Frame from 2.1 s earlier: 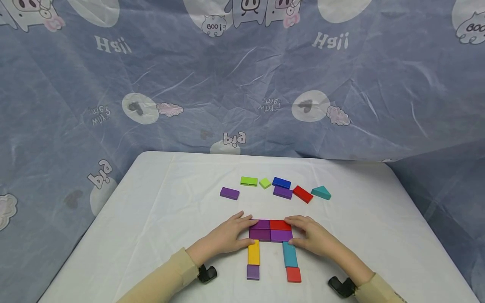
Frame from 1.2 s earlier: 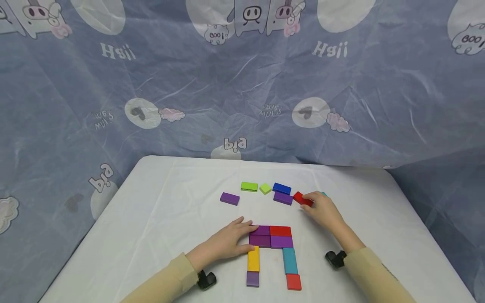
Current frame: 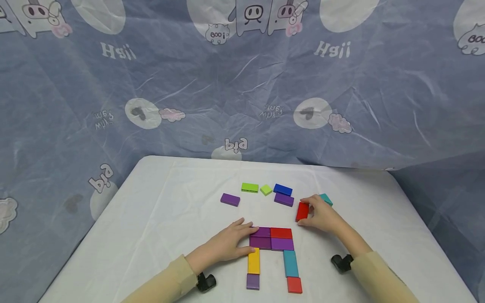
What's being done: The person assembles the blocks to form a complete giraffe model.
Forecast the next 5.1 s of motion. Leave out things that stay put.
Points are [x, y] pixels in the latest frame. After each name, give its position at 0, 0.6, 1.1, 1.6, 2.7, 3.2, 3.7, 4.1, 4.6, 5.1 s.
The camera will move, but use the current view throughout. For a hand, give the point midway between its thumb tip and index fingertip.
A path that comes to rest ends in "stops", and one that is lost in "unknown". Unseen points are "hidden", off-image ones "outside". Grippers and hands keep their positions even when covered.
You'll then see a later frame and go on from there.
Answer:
red rectangular block: [302, 212] [298, 228] [299, 231] stops
purple rectangular block: [283, 199] [283, 199] [283, 199] [283, 199] [283, 199] [284, 200] [297, 206] [295, 207] [297, 211] [297, 212]
right hand: [304, 213] [300, 231] [302, 234] [300, 235] [297, 203] [291, 202] [301, 206] [299, 205] [303, 208] [302, 210]

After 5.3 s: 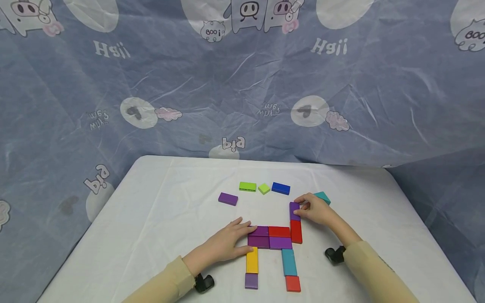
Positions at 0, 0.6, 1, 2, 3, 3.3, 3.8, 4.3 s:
blue rectangular block: [281, 189] [281, 189] [281, 189] [280, 189] [293, 188] [295, 189] [294, 194] [294, 196]
right hand: [300, 209] [300, 209] [299, 202] [289, 187] [299, 186] [299, 187] [300, 191] [299, 193]

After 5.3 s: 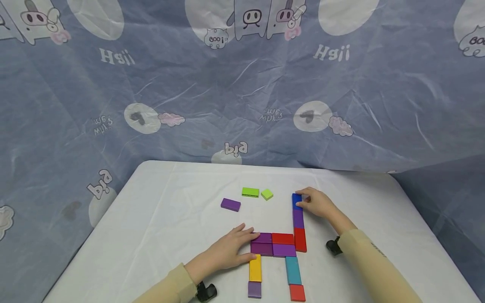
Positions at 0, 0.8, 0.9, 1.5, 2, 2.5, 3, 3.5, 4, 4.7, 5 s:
lime green rectangular block: [250, 192] [250, 192] [250, 192] [249, 191] [251, 191] [275, 176] [296, 181] [298, 184] stops
right hand: [302, 200] [286, 184] [278, 183] [256, 190] [259, 192] [282, 180] [304, 186] [307, 188] [305, 182] [301, 182] [301, 182]

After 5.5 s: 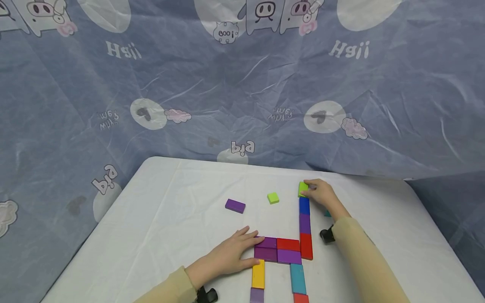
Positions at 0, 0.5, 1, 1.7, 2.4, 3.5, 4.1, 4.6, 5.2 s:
small lime green square block: [273, 198] [273, 198] [273, 198] [273, 198] [273, 198] [274, 200] [279, 192] [305, 178] [309, 181]
right hand: [308, 187] [309, 186] [308, 187] [309, 187] [306, 186] [279, 202] [285, 193] [312, 179] [317, 182]

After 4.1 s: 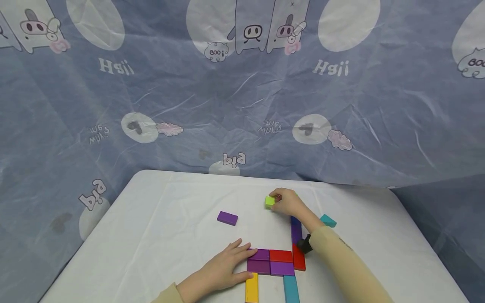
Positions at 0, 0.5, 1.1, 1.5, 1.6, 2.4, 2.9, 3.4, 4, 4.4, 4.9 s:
small lime green square block: [271, 201] [295, 187] [299, 190] [298, 190] [298, 189] [291, 189] stops
right hand: [276, 203] [301, 188] [307, 191] [307, 190] [306, 190] [298, 191] [298, 191] [298, 192] [299, 192] [300, 191] [309, 196]

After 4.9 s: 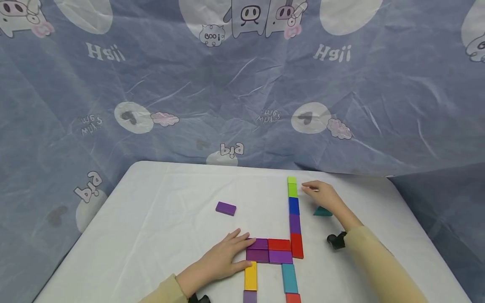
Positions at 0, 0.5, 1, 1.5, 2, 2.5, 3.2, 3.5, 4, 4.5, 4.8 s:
teal triangular block: [322, 212] [322, 212] [326, 210] [320, 199] [310, 182] [308, 183] [306, 181] [305, 181] [304, 180] [300, 184] [300, 184]
right hand: [308, 187] [320, 204] [327, 210] [323, 197] [316, 181] [316, 181] [313, 180] [312, 180] [306, 177] [296, 182] [297, 183]

